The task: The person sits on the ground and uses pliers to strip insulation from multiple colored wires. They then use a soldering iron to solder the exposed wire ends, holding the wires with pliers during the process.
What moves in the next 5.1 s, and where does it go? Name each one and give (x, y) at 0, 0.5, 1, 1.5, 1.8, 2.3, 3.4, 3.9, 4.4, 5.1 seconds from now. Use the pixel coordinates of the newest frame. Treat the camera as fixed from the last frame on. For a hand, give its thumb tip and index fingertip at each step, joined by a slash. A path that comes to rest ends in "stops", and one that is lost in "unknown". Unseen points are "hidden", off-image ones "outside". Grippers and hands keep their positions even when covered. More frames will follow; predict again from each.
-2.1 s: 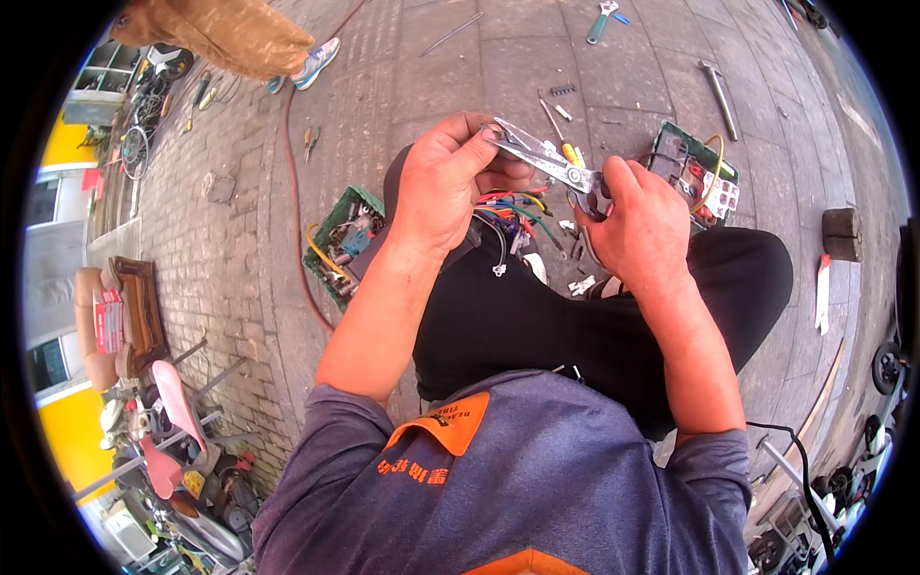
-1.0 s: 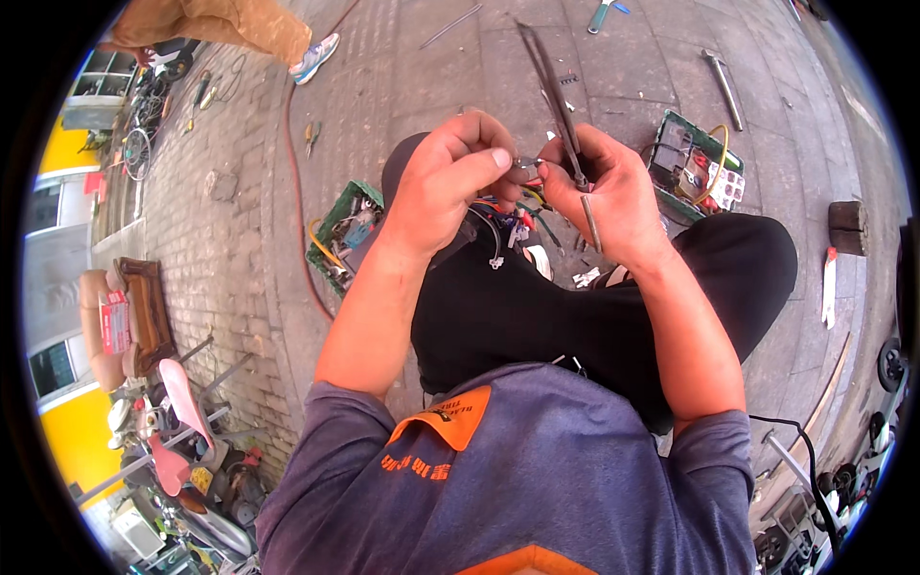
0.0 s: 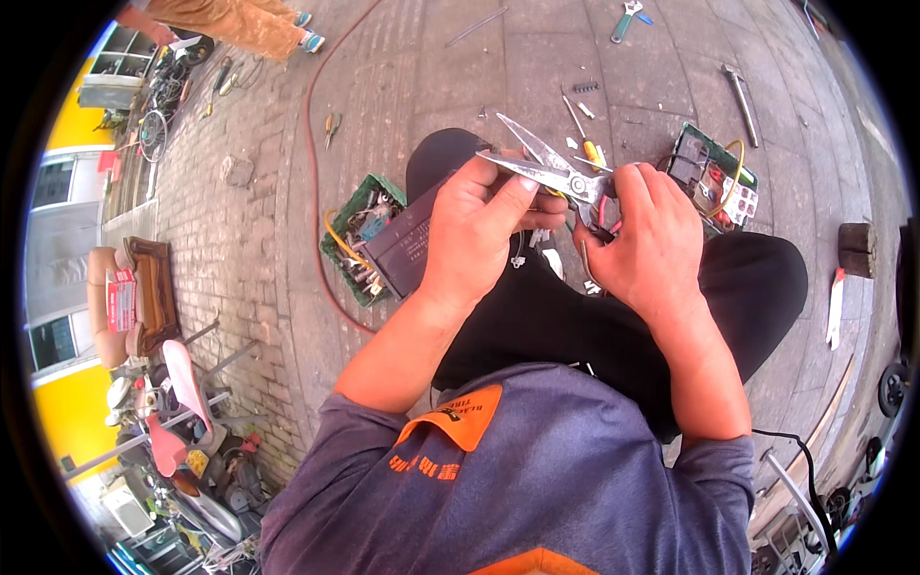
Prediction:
large metal scissors: (578, 184) (578, 186) (577, 180) (578, 187) (574, 187) (574, 185) (570, 185) (570, 190) (578, 185) (561, 197)
bundle of colored wires: (552, 197) (560, 204) (554, 201) (551, 204) (551, 207) (552, 208) (546, 206) (548, 207) (536, 195) (532, 195)
left hand: (525, 171)/(538, 166) (529, 172)/(538, 172) (526, 168)/(534, 171) (524, 172)/(532, 169) (521, 176)/(528, 167) (519, 175)/(527, 168) (518, 174)/(526, 170) (522, 180)/(529, 172) (501, 166)/(513, 169) (505, 160)/(513, 164)
right hand: (584, 225)/(621, 194) (577, 224)/(617, 194) (585, 224)/(618, 199) (574, 221)/(615, 199) (581, 218)/(614, 201) (595, 210)/(616, 199) (578, 215)/(610, 192) (578, 223)/(609, 201) (577, 214)/(609, 207) (567, 230)/(595, 217)

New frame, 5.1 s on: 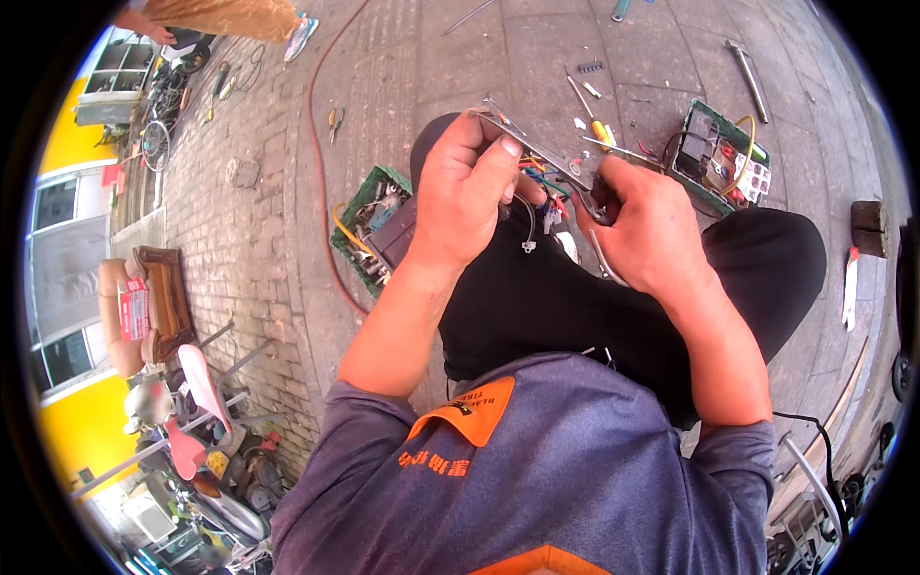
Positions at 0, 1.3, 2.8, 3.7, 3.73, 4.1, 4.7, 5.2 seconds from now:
large metal scissors: (572, 177) (554, 220) (574, 204) (570, 202) (568, 203) (564, 194) (634, 159) (618, 170)
bundle of colored wires: (542, 175) (505, 170) (517, 169) (515, 169) (515, 169) (522, 177) (543, 164) (565, 165)
left hand: (512, 140)/(521, 144) (445, 128)/(466, 120) (485, 120)/(481, 107) (489, 131)/(479, 117) (488, 131)/(479, 117) (495, 135)/(488, 117) (515, 136)/(520, 122) (548, 160)/(560, 149)
right hand: (581, 211)/(609, 197) (578, 226)/(561, 299) (603, 208)/(570, 288) (598, 193)/(581, 292) (594, 196)/(577, 290) (589, 192)/(572, 281) (594, 175)/(601, 178) (575, 176)/(589, 178)

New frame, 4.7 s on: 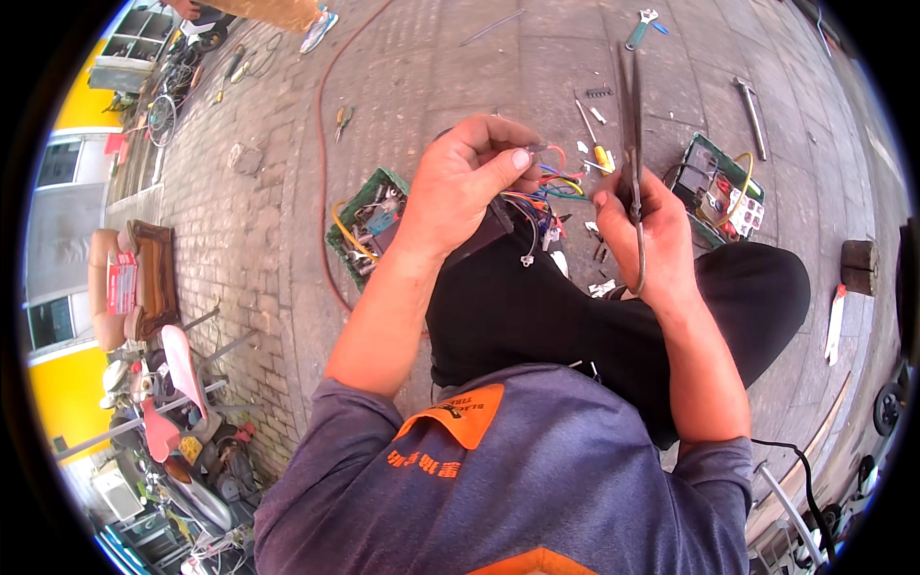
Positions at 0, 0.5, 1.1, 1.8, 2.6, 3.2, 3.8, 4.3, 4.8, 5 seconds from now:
large metal scissors: (634, 187) (618, 196) (591, 186) (595, 187) (589, 185) (582, 185) (582, 184) (581, 196) (602, 215) (597, 207)
bundle of colored wires: (549, 184) (570, 187) (550, 204) stops
left hand: (525, 155)/(531, 142) (555, 181)/(566, 171) (506, 148)/(520, 142) (517, 153)/(531, 146) (522, 152)/(537, 151) (514, 153)/(535, 150) (520, 157)/(538, 149) (535, 156)/(555, 147) (539, 161)/(544, 172) (526, 158)/(530, 170)
right hand: (595, 199)/(601, 202) (578, 198)/(591, 201) (599, 220)/(630, 199) (602, 229)/(636, 198) (589, 225)/(629, 202) (584, 227)/(622, 212) (581, 222)/(621, 208) (576, 224)/(613, 224) (572, 232)/(598, 249) (567, 230)/(595, 256)

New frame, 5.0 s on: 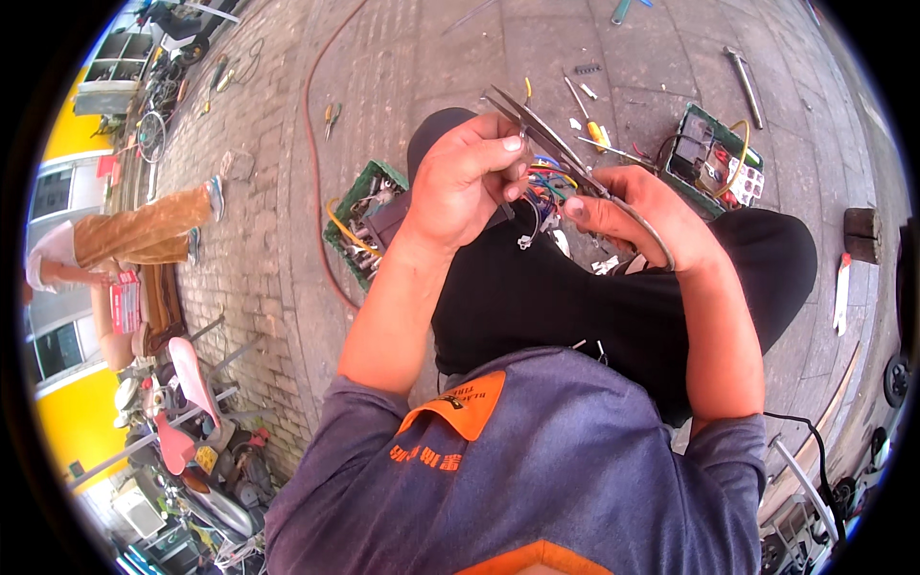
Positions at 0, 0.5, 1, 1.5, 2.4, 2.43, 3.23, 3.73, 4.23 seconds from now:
large metal scissors: (589, 181) (573, 148) (560, 151) (568, 152) (559, 155) (559, 155) (555, 159) (550, 175) (562, 188)
bundle of colored wires: (546, 180) (536, 178) (537, 178) (533, 177) (534, 178) (533, 178) (529, 179) stops
left hand: (511, 135)/(517, 148) (489, 130)/(506, 124) (490, 134)/(511, 132) (482, 122)/(502, 132) (496, 134)/(510, 140) (496, 135)/(510, 142) (493, 136)/(508, 136) (482, 136)/(499, 140) (481, 138)/(498, 139)
right hand: (560, 206)/(592, 232) (574, 189)/(608, 169) (561, 193)/(598, 164) (558, 186)/(591, 174) (568, 194)/(598, 170) (567, 193)/(598, 171) (565, 193)/(593, 176) (548, 199)/(581, 194) (540, 216)/(555, 206)

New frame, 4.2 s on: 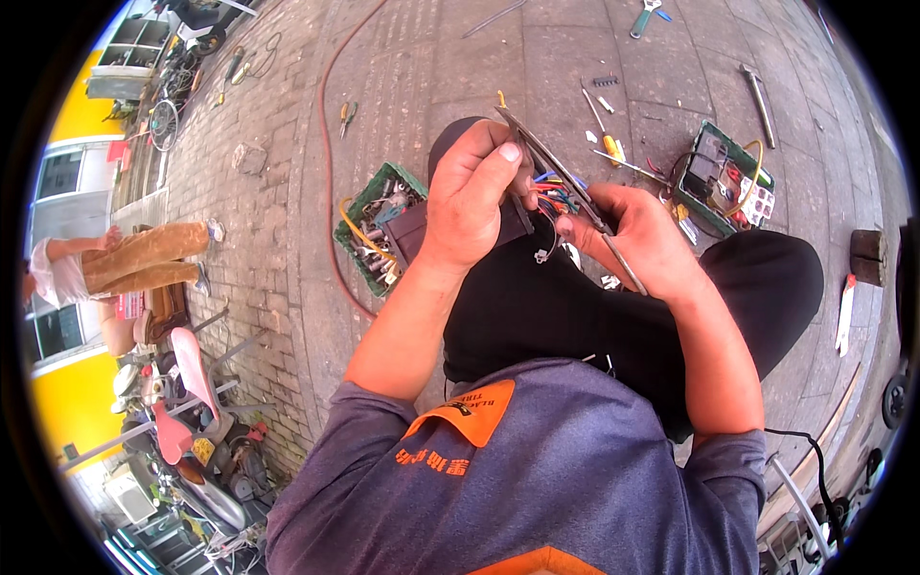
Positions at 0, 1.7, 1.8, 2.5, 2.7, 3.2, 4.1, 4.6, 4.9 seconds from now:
large metal scissors: (584, 203) (599, 167) (598, 167) (600, 178) (583, 186) (576, 176) (575, 187) stops
left hand: (508, 149)/(525, 151) (518, 161)/(525, 165) (515, 163)/(522, 169) (521, 167)/(529, 158) (513, 150)/(526, 150) (479, 133)/(486, 128) (477, 146)/(481, 135) stops
right hand: (562, 230)/(575, 220) (554, 186)/(565, 187) (555, 187)/(565, 189) (552, 198)/(566, 191) (548, 208)/(562, 199) (569, 214)/(613, 199) (583, 223)/(616, 202) (587, 219)/(616, 207) (586, 224)/(612, 216)

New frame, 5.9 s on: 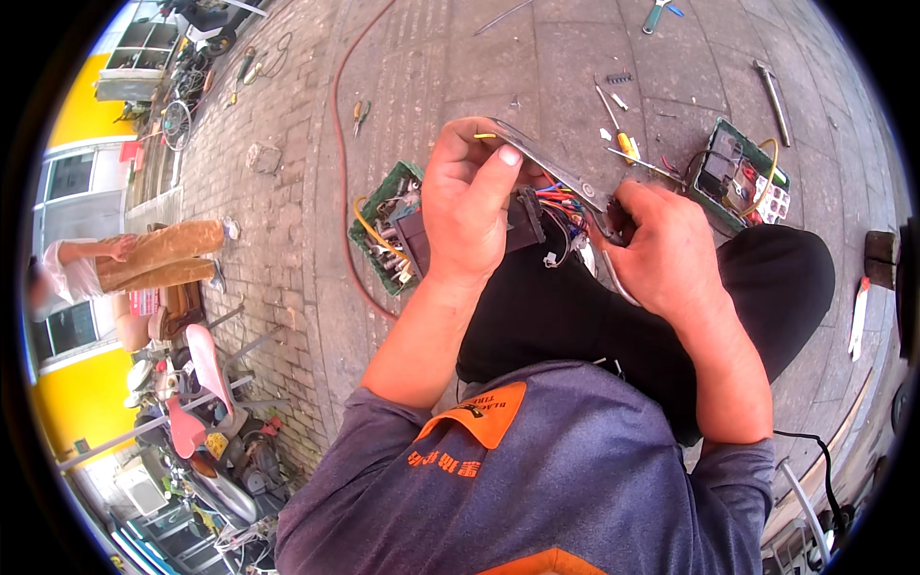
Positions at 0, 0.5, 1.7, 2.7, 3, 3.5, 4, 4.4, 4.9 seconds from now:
large metal scissors: (588, 190) (593, 213) (584, 199) (590, 186) (593, 177) (603, 205) (585, 194) (555, 193) (558, 170)
bundle of colored wires: (558, 201) (558, 203) (553, 194) (563, 199) (570, 199) (560, 199) (547, 197) (517, 182) hidden
left hand: (509, 148)/(504, 128) (512, 148)/(510, 134) (508, 146)/(501, 131) (509, 147)/(510, 127) (533, 153)/(543, 156) (517, 148)/(523, 162) (505, 144)/(500, 167) (501, 138)/(499, 130) (482, 122)/(483, 108)
right hand: (597, 232)/(628, 225) (576, 243)/(601, 260) (571, 234)/(607, 234) (597, 223)/(628, 213) (597, 218)/(630, 212) (576, 237)/(595, 243) (583, 224)/(608, 216) (549, 225)/(568, 219) (547, 210)/(565, 205)

